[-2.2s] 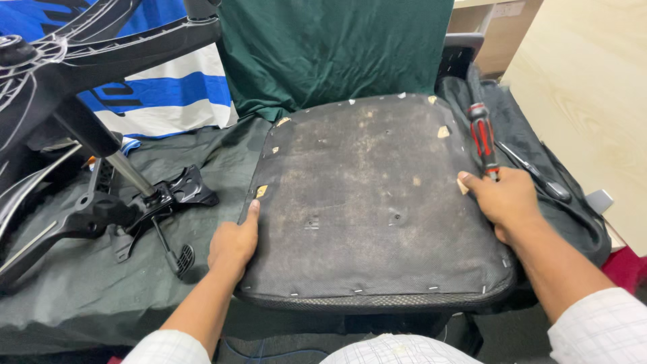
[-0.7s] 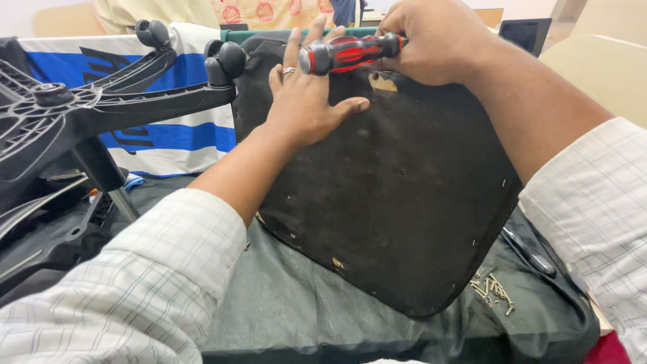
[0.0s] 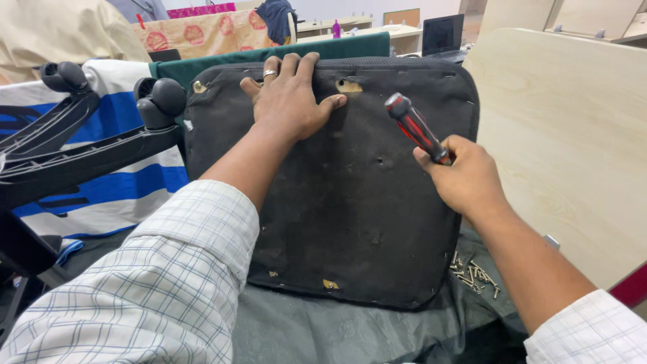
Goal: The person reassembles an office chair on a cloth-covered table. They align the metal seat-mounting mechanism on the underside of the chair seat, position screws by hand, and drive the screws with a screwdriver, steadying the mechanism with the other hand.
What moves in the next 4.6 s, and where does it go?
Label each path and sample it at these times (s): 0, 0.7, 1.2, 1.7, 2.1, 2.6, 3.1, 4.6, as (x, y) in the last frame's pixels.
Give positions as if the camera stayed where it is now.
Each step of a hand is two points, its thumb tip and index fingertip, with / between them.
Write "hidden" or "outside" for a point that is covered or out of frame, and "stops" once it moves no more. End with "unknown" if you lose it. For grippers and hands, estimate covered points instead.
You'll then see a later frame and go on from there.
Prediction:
black chair seat: (332, 182) (327, 216) (328, 246) (326, 244) (325, 244) (323, 246) (322, 249) (321, 254)
red and black screwdriver: (435, 150) (455, 155) (457, 185) (459, 190) (442, 201) (408, 192) (426, 192) (424, 204)
left hand: (342, 101)/(309, 53) (334, 114)/(293, 82) (331, 138)/(292, 134) (339, 147)/(294, 125) (338, 146)/(294, 125) (335, 149)/(292, 127) (335, 150)/(293, 130) (333, 156)/(291, 136)
right hand: (416, 155)/(441, 168) (442, 158)/(428, 162) (423, 174)/(429, 171) (425, 183)/(435, 179) (410, 192)/(421, 189) (387, 188)/(394, 185) (395, 186)/(402, 186) (392, 194)/(402, 198)

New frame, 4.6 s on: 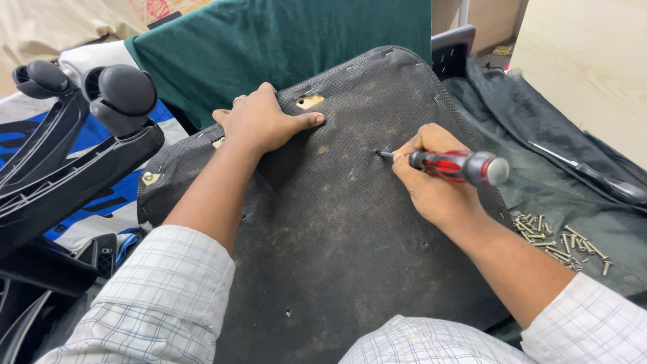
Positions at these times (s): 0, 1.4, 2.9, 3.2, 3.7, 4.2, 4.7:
red and black screwdriver: (437, 163) (464, 147) (424, 147) (402, 167) (413, 158) (422, 162) (428, 160)
left hand: (323, 120)/(273, 105) (322, 126)/(274, 109) (321, 134)/(278, 117) (322, 132)/(278, 120) stops
right hand: (395, 156)/(408, 159) (416, 152)/(424, 156) (385, 154)/(409, 167) (378, 162)/(400, 171) (382, 156)/(401, 166) (385, 161)/(395, 170) (387, 160)/(399, 169)

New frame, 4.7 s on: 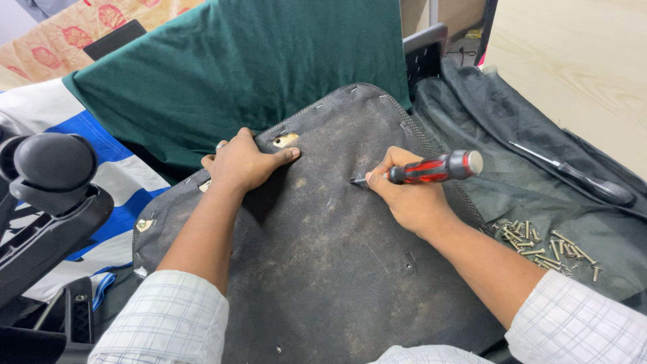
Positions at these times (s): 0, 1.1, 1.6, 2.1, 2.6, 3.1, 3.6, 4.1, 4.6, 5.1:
black chair seat: (318, 261) (307, 265) (306, 262) (304, 255) (306, 257) (313, 260) (318, 257) stops
red and black screwdriver: (408, 174) (419, 176) (415, 192) (396, 208) (396, 195) (408, 169) (400, 187) (418, 166) (399, 190) (422, 197)
left hand: (299, 157)/(254, 145) (295, 154)/(247, 133) (293, 152)/(246, 132) (291, 151)/(245, 132) (291, 150)/(244, 134) (294, 153)/(248, 141) (300, 152)/(255, 142) stops

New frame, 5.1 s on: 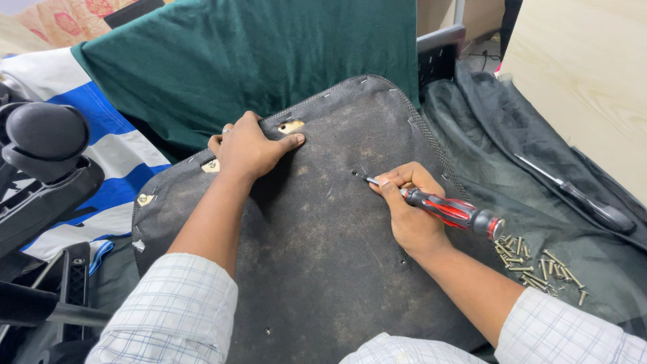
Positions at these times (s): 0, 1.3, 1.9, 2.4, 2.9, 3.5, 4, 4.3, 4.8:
black chair seat: (313, 251) (313, 250) (314, 252) (312, 253) (308, 256) (302, 256) stops
red and black screwdriver: (425, 201) (422, 186) (401, 189) (412, 169) (389, 169) (349, 186) (338, 187) (332, 188) (318, 198)
left hand: (303, 141)/(262, 127) (305, 141)/(262, 124) (305, 143)/(262, 125) (302, 143)/(260, 128) (284, 145)/(236, 131) (272, 146)/(228, 136) stops
right hand: (383, 179)/(386, 186) (381, 175)/(387, 182) (366, 176)/(380, 184) (365, 168)/(377, 178) (357, 166)/(369, 175) (348, 173)/(358, 180) (344, 175)/(354, 179) stops

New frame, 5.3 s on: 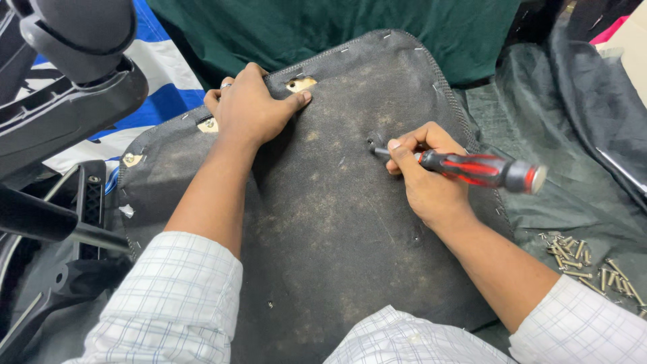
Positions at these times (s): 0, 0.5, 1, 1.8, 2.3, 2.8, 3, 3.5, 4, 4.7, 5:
black chair seat: (323, 222) (334, 217) (333, 221) (337, 222) (335, 223) (338, 225) stops
red and black screwdriver: (445, 165) (494, 172) (492, 158) (539, 197) stops
left hand: (309, 99)/(263, 80) (329, 118)/(295, 103) (330, 122)/(294, 107) (332, 119)/(296, 102) (335, 109)/(293, 87) stops
right hand: (392, 143)/(401, 151) (466, 183)/(492, 186) (481, 178)/(478, 171) (490, 186)/(486, 181) (512, 151)/(513, 147) (407, 160)/(409, 152) (406, 159)/(405, 151) (403, 160)/(402, 155) (402, 158)/(401, 154) (411, 151)/(405, 156) (409, 155)/(407, 153)

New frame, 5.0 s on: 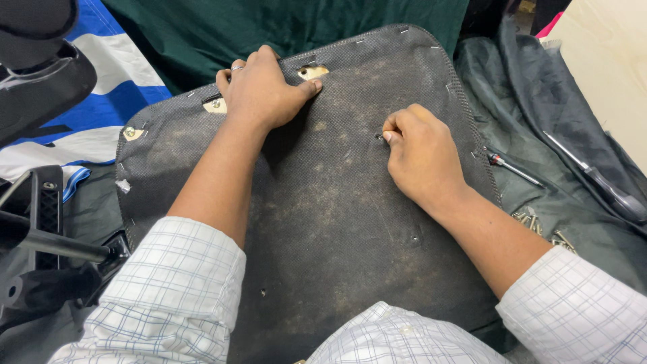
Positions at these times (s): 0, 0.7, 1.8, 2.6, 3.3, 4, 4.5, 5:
black chair seat: (323, 211) (322, 211) (326, 208) (327, 207) (327, 208) (327, 208) (320, 205) (309, 217)
small metal screw: (381, 135) (381, 136) (387, 134) (389, 133) (387, 133) (388, 136) (389, 169) (385, 195)
left hand: (319, 87)/(271, 63) (319, 87)/(272, 63) (323, 84)/(277, 58) (325, 85)/(278, 59) (325, 85)/(280, 59) (325, 86)/(281, 61) (312, 104)/(278, 83) (276, 232)/(266, 207)
right hand: (390, 132)/(388, 130) (390, 131)/(385, 135) (393, 130)/(391, 132) (399, 130)/(393, 131) (401, 132)/(386, 128) (395, 135)/(393, 134) (398, 169)/(397, 169) (394, 196)/(393, 196)

